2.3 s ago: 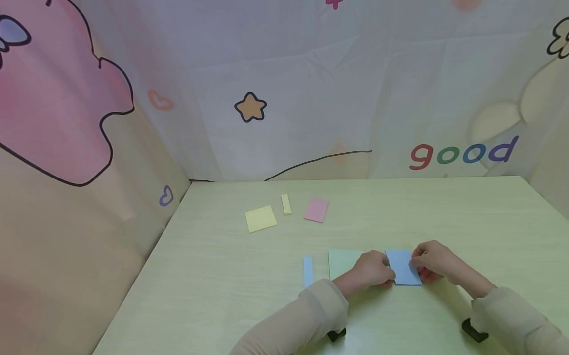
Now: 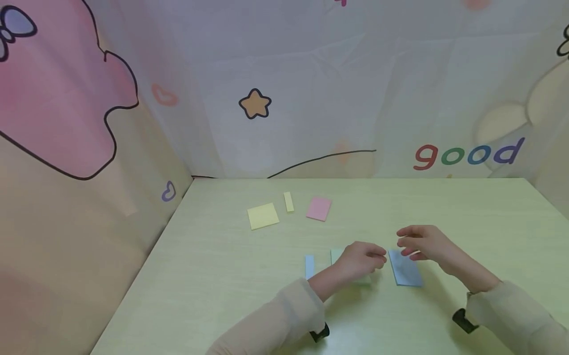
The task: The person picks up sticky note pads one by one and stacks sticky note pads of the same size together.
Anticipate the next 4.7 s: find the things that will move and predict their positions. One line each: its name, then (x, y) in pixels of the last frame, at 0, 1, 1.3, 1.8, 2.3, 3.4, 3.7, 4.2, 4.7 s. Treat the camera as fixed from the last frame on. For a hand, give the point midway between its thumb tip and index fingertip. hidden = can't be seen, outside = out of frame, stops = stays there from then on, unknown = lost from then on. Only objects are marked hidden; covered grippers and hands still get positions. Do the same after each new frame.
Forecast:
left hand: (381, 254) (342, 224) (334, 219) (325, 216) (318, 212) (310, 213) (311, 213) (311, 214) (313, 217)
right hand: (392, 234) (361, 214) (356, 211) (348, 211) (339, 210) (329, 209) stops

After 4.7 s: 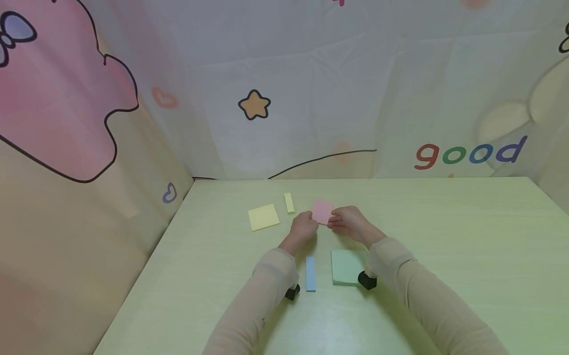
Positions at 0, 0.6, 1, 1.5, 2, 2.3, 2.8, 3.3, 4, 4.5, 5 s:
pink rectangular sticky note pad: (322, 212) (323, 216) (325, 217) (326, 218) (326, 221) (327, 221) (327, 221) (328, 223) (328, 226) stops
right hand: (332, 210) (334, 213) (336, 209) (337, 212) (337, 215) (338, 209) (336, 209) (340, 214) (341, 213) (342, 216) (343, 221)

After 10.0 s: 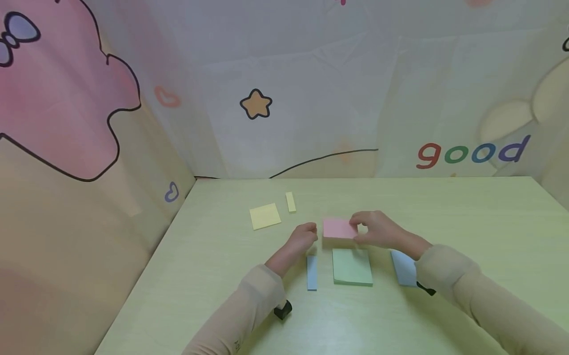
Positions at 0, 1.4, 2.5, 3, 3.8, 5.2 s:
pink rectangular sticky note pad: (340, 228) (365, 242) (380, 252) (387, 254) (396, 261) (401, 267)
right hand: (349, 230) (373, 241) (386, 249) (392, 251) (401, 254) (404, 257)

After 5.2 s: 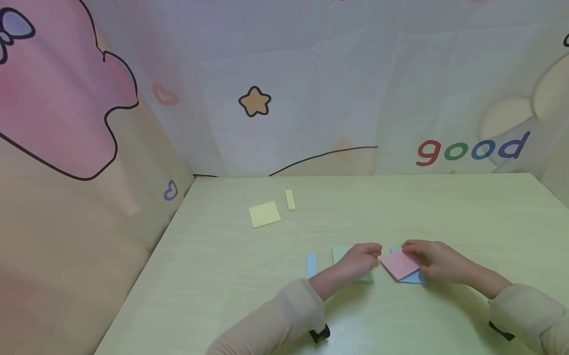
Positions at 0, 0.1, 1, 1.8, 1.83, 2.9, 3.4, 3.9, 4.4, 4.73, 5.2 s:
left hand: (376, 249) (377, 250) (384, 258) (385, 258) (385, 258) (385, 260) (387, 263) (388, 265) (386, 253) stops
right hand: (404, 255) (404, 254) (404, 251) (420, 252) (420, 253) (417, 259) (415, 259) (416, 256) (420, 241) (416, 240) (412, 238)

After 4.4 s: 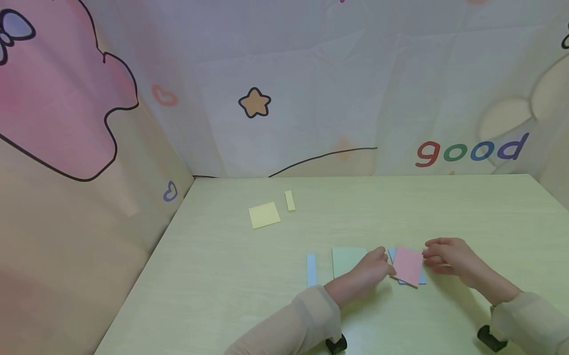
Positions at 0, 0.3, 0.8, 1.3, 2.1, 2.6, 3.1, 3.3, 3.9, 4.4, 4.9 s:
left hand: (386, 254) (388, 254) (389, 254) (392, 257) (398, 274) (398, 274) (396, 273) (393, 265) stops
right hand: (419, 242) (415, 241) (412, 239) (411, 240) (415, 255) (413, 255) (413, 253) (414, 243) stops

